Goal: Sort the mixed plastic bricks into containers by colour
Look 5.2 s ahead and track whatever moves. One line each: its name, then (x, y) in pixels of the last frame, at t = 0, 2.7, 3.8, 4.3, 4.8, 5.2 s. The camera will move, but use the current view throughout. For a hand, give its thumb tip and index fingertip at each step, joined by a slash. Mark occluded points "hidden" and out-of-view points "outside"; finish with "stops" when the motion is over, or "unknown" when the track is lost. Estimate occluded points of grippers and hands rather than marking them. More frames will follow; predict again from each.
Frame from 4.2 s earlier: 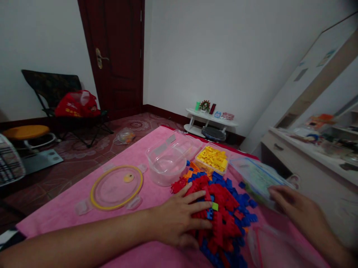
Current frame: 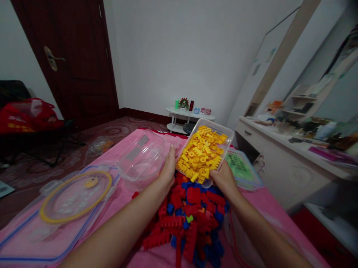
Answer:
small clear rectangular container: (205, 151) (251, 161) (195, 153) stops
batch of yellow bricks: (202, 153) (183, 196) stops
left hand: (172, 145)/(178, 146) (172, 149)/(189, 156) (171, 149)/(185, 159) (196, 165)/(198, 165) (165, 161)/(172, 163) (128, 182)/(138, 167)
right hand: (213, 170)/(215, 162) (205, 164)/(219, 161) (201, 157)/(208, 160) (247, 167)/(253, 167) unknown

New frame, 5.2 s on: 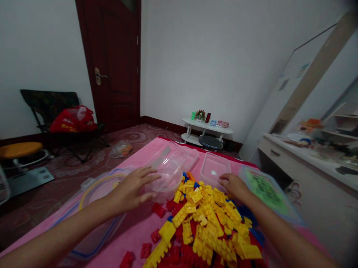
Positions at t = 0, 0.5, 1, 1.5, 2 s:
clear container with grey label: (168, 164) (158, 165) (163, 155) (166, 143) outside
left hand: (154, 192)/(163, 178) (152, 187)/(155, 187) (159, 173)/(160, 171) (165, 161)/(169, 159) outside
right hand: (220, 179)/(220, 181) (214, 181)/(213, 182) (209, 179)/(207, 179) (235, 185)/(231, 183) (354, 242)/(347, 240)

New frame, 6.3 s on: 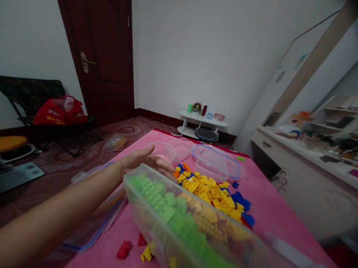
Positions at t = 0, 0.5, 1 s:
left hand: (157, 145)/(173, 171) (166, 148)/(179, 161) (169, 156)/(178, 157)

